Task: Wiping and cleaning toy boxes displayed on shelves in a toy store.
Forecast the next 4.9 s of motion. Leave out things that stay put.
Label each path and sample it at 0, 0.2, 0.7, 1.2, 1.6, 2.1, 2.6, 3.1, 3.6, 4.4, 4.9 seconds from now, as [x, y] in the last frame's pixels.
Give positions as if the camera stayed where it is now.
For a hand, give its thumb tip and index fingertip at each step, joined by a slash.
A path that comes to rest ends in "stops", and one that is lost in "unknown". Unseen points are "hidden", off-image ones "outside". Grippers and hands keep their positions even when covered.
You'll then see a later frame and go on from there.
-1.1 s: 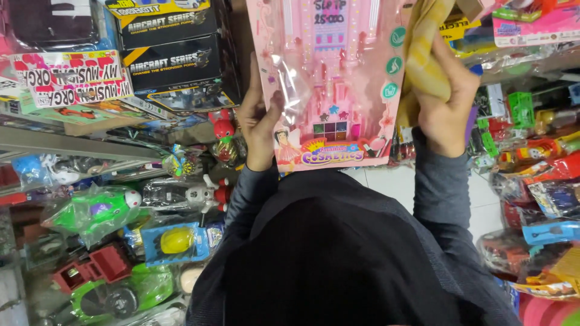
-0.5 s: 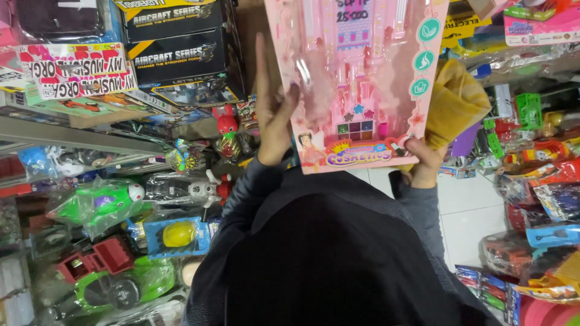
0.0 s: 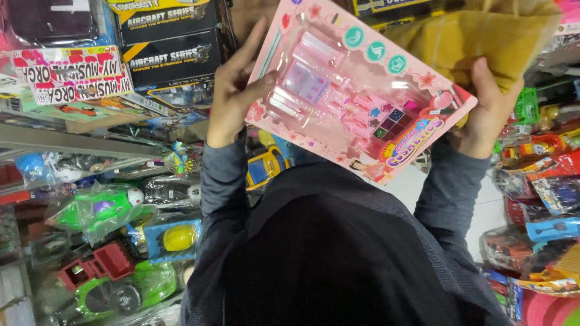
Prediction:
pink toy cosmetics box: [352, 89] [357, 86] [340, 77] [315, 57] [362, 64] [360, 65] [351, 66] [323, 52] [338, 80] [346, 86] [342, 85]
yellow checked cloth: [476, 45] [499, 49] [481, 66] [420, 112] [507, 78] [489, 36] [432, 86] [397, 117] [443, 149] [413, 104] [386, 86]
left hand: [278, 83]/[266, 27] [269, 93]/[258, 49] [248, 97]/[221, 60] [246, 97]/[213, 64] [258, 112]/[227, 66] [296, 94]/[281, 51] [300, 107]/[285, 66] [279, 91]/[256, 53] [243, 85]/[247, 47] [262, 96]/[266, 70] [255, 112]/[253, 78]
right hand: [472, 72]/[487, 47] [485, 76]/[485, 73] [448, 115]/[458, 106] [425, 124]/[443, 92] [471, 90]/[495, 68] [446, 59]/[460, 49] [425, 99]/[430, 80] [376, 136]/[389, 107] [420, 158]/[434, 139] [404, 155]/[379, 131] [372, 127]/[352, 104]

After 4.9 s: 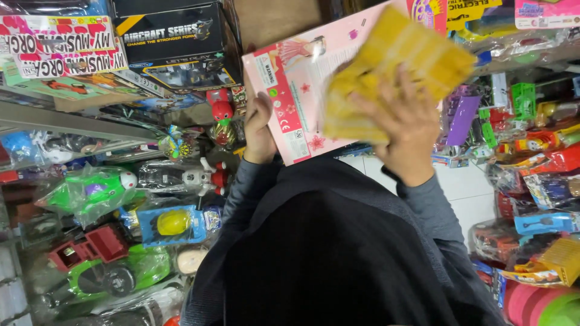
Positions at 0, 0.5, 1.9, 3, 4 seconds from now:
pink toy cosmetics box: [349, 74] [381, 82] [297, 38] [323, 46] [369, 67]
yellow checked cloth: [394, 77] [363, 59] [388, 47] [409, 48] [357, 57]
left hand: [257, 98]/[256, 62] [287, 102]/[280, 52] [227, 79]/[215, 33] [238, 95]/[236, 53] [289, 103]/[261, 45]
right hand: [377, 119]/[359, 94] [346, 109]/[329, 72] [352, 101]/[337, 72] [366, 106]/[361, 63] [335, 99]/[328, 61]

